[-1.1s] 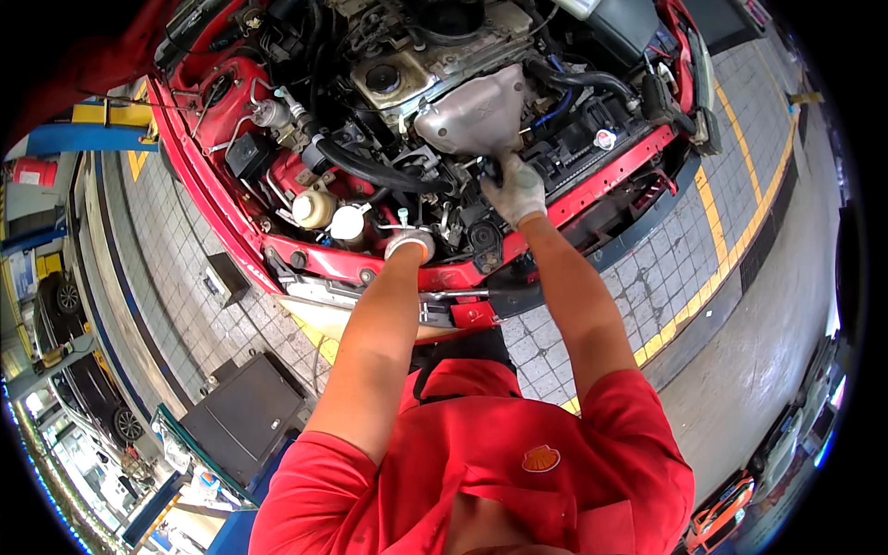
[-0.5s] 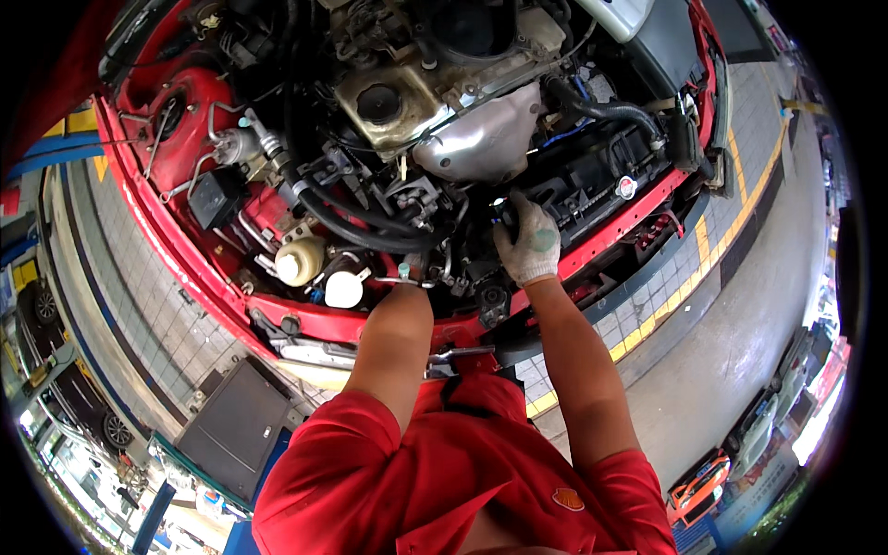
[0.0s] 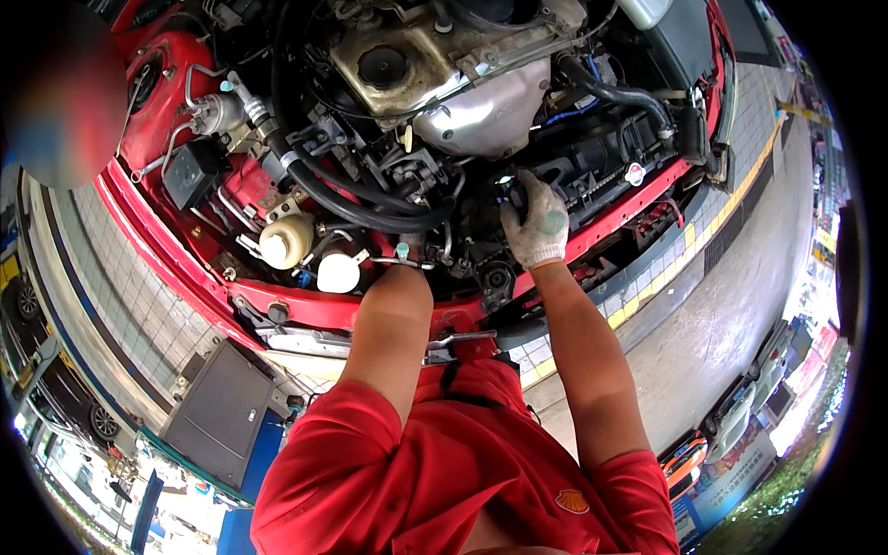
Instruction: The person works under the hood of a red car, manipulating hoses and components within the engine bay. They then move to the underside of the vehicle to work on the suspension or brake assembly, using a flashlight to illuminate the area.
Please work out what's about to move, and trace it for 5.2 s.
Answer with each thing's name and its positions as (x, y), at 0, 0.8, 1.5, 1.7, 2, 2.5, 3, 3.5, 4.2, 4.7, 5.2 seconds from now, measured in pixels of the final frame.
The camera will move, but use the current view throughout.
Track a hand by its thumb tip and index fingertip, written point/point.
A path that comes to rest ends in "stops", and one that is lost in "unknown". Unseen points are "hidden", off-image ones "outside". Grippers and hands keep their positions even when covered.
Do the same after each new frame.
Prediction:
left hand: (436, 196)/(445, 193) (434, 193)/(443, 192) (435, 192)/(444, 192) (427, 196)/(437, 197) (421, 202)/(432, 203) (430, 192)/(438, 190) (433, 192)/(439, 189) (442, 192)/(444, 186) (441, 196)/(434, 183) (450, 192)/(439, 175) (448, 194)/(436, 175)

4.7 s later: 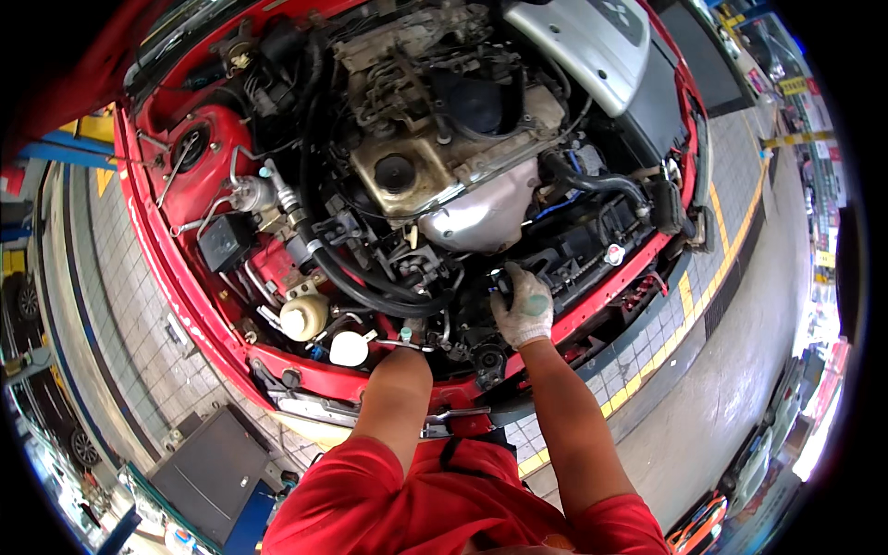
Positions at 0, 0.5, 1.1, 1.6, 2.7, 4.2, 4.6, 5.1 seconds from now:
small black flashlight: (499, 283) (501, 281) (502, 283) (448, 331) (434, 297) (392, 275) (407, 256) (416, 157)
left hand: (450, 284)/(441, 268) (449, 285)/(438, 269) (453, 291)/(441, 273) (434, 291)/(429, 272) (431, 300)/(426, 284) (440, 302)/(436, 287) (436, 302)/(431, 287) (427, 313)/(422, 300)
right hand: (497, 294)/(510, 264) (497, 295)/(511, 263) (501, 294)/(514, 264) (457, 320)/(455, 304) (434, 310)/(446, 277) (414, 261)/(417, 264) (434, 251)/(436, 241) (425, 155)/(448, 133)

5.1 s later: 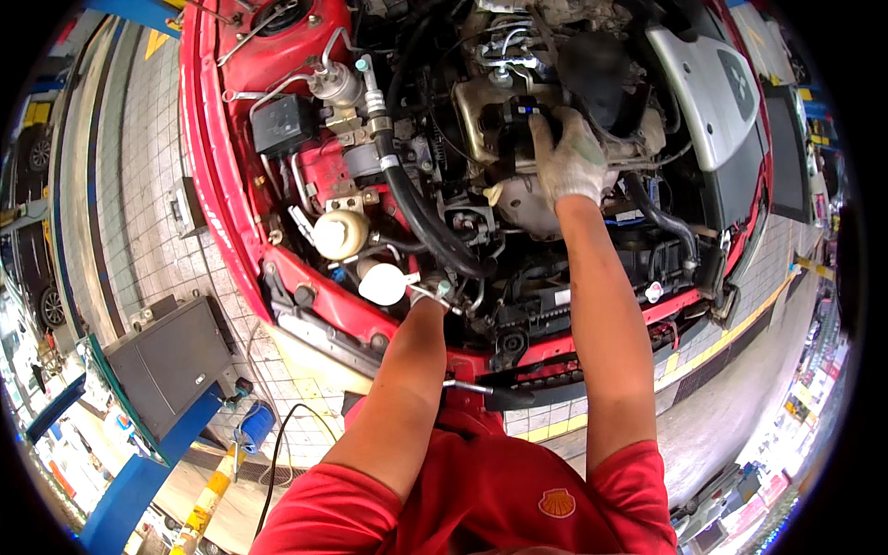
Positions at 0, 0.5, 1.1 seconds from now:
left hand: (450, 272)/(449, 257) (443, 358)/(447, 335) (296, 115)/(307, 76)
right hand: (536, 121)/(562, 110) (555, 305)/(551, 286) (436, 311)/(439, 306)

